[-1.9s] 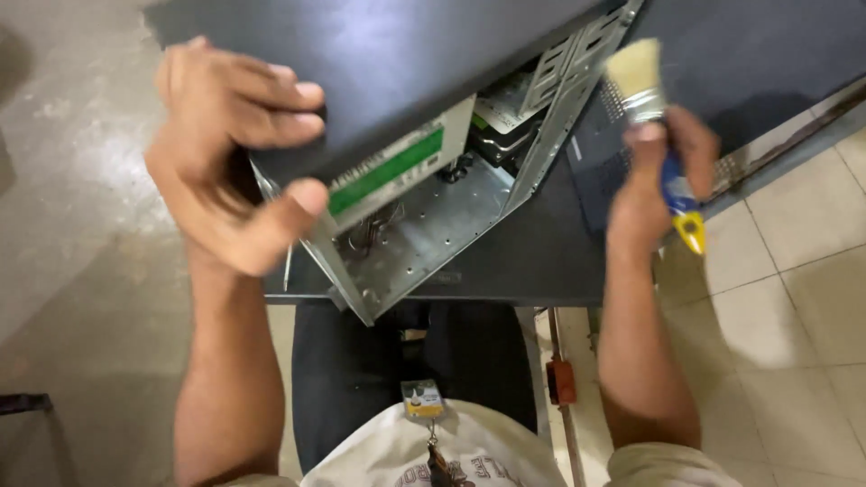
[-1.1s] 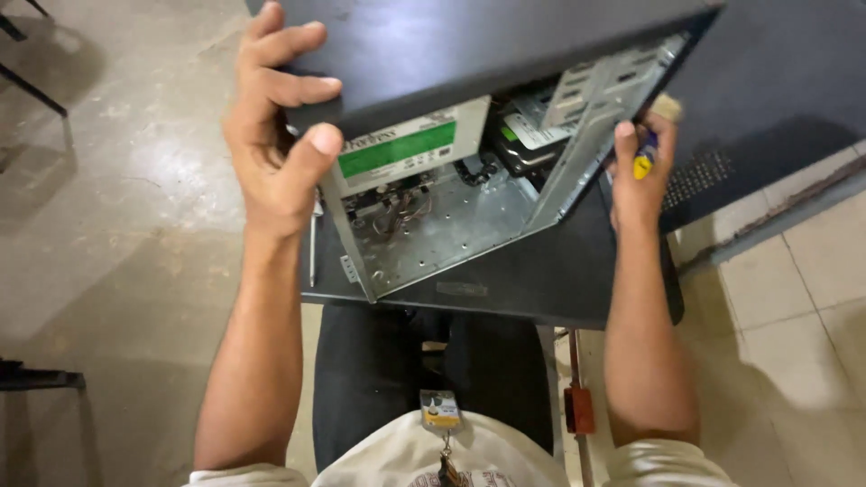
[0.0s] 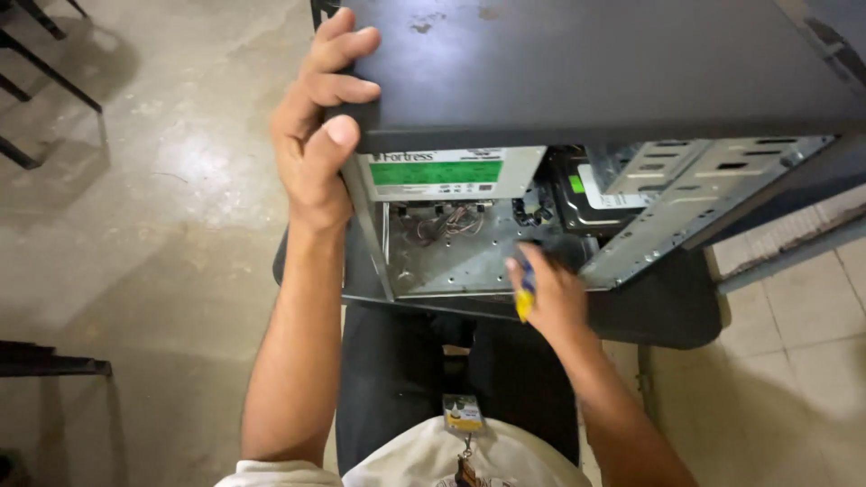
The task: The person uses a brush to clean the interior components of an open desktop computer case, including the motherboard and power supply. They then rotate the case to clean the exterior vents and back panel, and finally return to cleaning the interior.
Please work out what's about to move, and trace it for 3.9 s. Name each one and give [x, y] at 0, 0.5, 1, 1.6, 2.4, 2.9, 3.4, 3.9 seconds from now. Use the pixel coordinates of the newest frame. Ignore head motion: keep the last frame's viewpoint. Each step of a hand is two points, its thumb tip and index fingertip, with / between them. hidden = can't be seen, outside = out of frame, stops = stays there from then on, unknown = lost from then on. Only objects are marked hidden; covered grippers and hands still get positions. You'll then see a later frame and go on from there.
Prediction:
black desktop computer case: [568, 129] [525, 135] [496, 145] [508, 148] [577, 141] [567, 165] [573, 158] [556, 138]
paintbrush with blue and yellow handle: [525, 277] [452, 303] [426, 235] [441, 261] [564, 288] [530, 256] [527, 278] [528, 260]
left hand: [352, 124]/[371, 99] [346, 133]/[368, 104] [347, 131]/[366, 100] [344, 125]/[356, 105] [408, 250]/[395, 224] [397, 273]/[383, 287] [397, 274]/[384, 287] [402, 263]/[379, 209]
right hand: [503, 278]/[505, 262] [452, 299]/[456, 291] [407, 223]/[404, 230] [419, 251]/[445, 270] [541, 286]/[543, 280] [518, 248]/[528, 255] [537, 258]/[538, 260] [511, 267]/[539, 288]

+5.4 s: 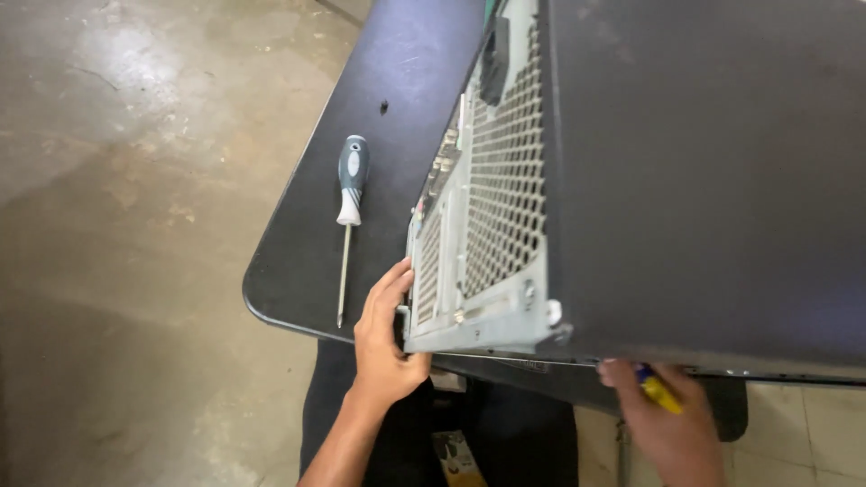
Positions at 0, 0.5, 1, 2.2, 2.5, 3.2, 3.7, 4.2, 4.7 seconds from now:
black desktop computer case: [663, 189] [657, 224] [651, 227] [681, 226] [680, 216] [671, 208] [658, 203] [651, 201] [676, 204]
paintbrush with blue and yellow handle: [647, 379] [633, 398] [618, 419] [503, 352] [488, 351] [583, 430] [643, 481] [608, 444] [582, 425]
left hand: [421, 326]/[411, 273] [439, 326]/[411, 273] [432, 320]/[409, 269] [417, 339]/[408, 280] [420, 338]/[406, 281] [406, 336]/[396, 279] [409, 343]/[401, 296] [412, 340]/[401, 303] [404, 342]/[398, 284]

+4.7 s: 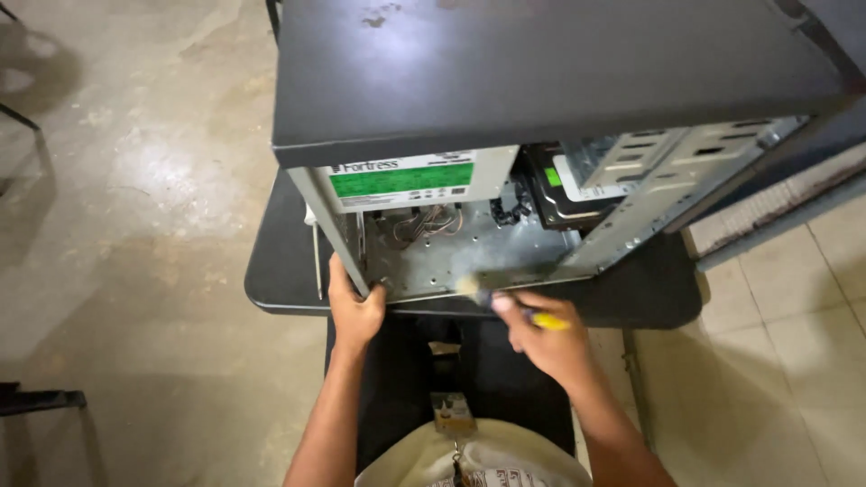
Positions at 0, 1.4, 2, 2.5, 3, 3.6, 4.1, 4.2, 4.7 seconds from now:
black desktop computer case: [541, 122] [539, 127] [540, 125] [542, 122] [539, 123] [516, 135] [444, 137] [448, 134] [464, 126]
paintbrush with blue and yellow handle: [511, 306] [531, 326] [539, 298] [513, 326] [495, 299] [525, 277] [575, 266] [652, 281] [775, 276]
right hand: [501, 306]/[495, 304] [529, 317]/[517, 320] [526, 315]/[530, 291] [510, 333]/[497, 325] [500, 294]/[485, 295] [489, 330]/[517, 261] [541, 327]/[567, 269] [624, 330]/[640, 288] [787, 257]/[759, 269]

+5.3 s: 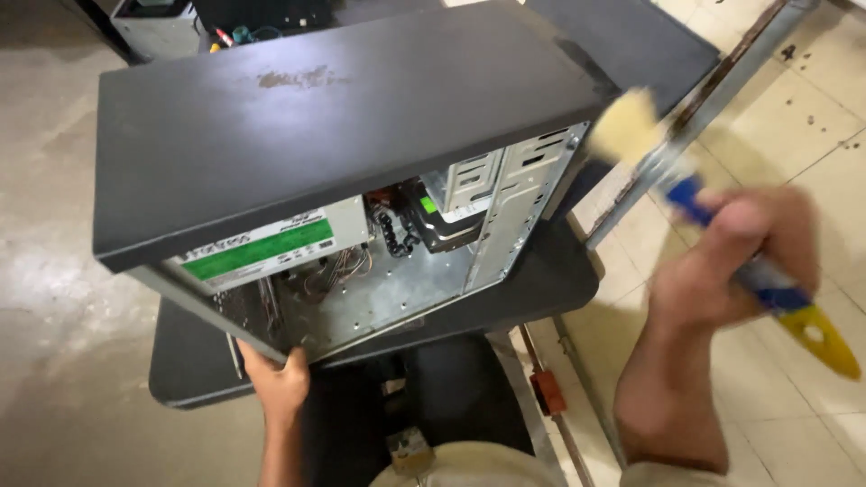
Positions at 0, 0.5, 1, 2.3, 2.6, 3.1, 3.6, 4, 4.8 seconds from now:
black desktop computer case: [365, 169] [379, 169] [389, 169] [418, 143] [413, 145] [403, 152] [397, 164] [393, 168] [406, 163]
paintbrush with blue and yellow handle: [717, 227] [548, 255] [604, 246] [378, 320] [303, 335] [295, 341] [440, 323] [454, 242] [424, 211]
left hand: [296, 345]/[256, 312] [297, 347]/[266, 317] [297, 346]/[266, 318] [300, 341]/[260, 302] [298, 342]/[266, 302] [299, 337]/[266, 301] [294, 342]/[277, 319] [292, 342]/[267, 315] [297, 347]/[269, 309]
right hand: [749, 217]/[718, 215] [510, 238]/[537, 266] [585, 208]/[568, 221] [357, 326]/[348, 309] [266, 337]/[275, 326] [252, 340]/[256, 331] [404, 337]/[390, 317] [453, 229]/[417, 217] [420, 184]/[434, 164]

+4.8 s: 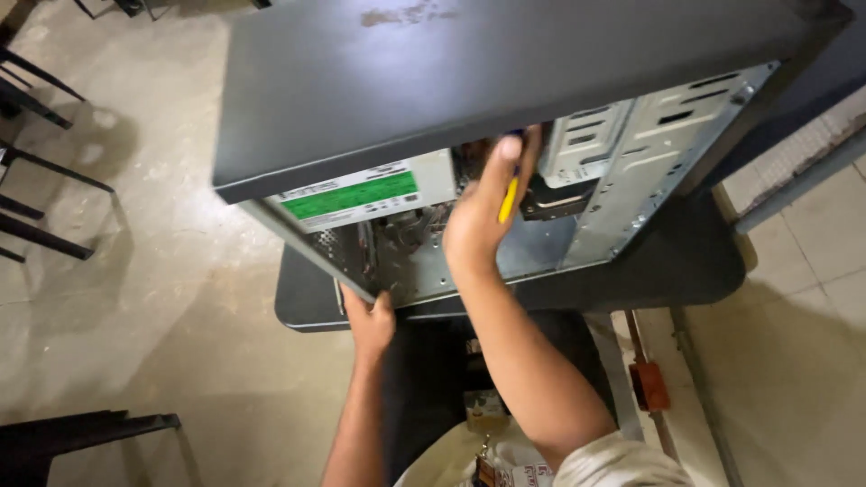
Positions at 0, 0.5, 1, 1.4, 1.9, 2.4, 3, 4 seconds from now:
black desktop computer case: [507, 122] [513, 113] [522, 111] [523, 118] [520, 120] [520, 115] [518, 128] [521, 118]
paintbrush with blue and yellow handle: [514, 176] [502, 166] [519, 164] [506, 193] [477, 221] [484, 252] [455, 263] [435, 257]
right hand: [512, 145]/[532, 122] [527, 135]/[502, 106] [494, 127]/[500, 105] [477, 161]/[499, 140] [474, 223]/[470, 182] [473, 260]/[467, 234] [442, 262]/[436, 237] [429, 264]/[414, 248]

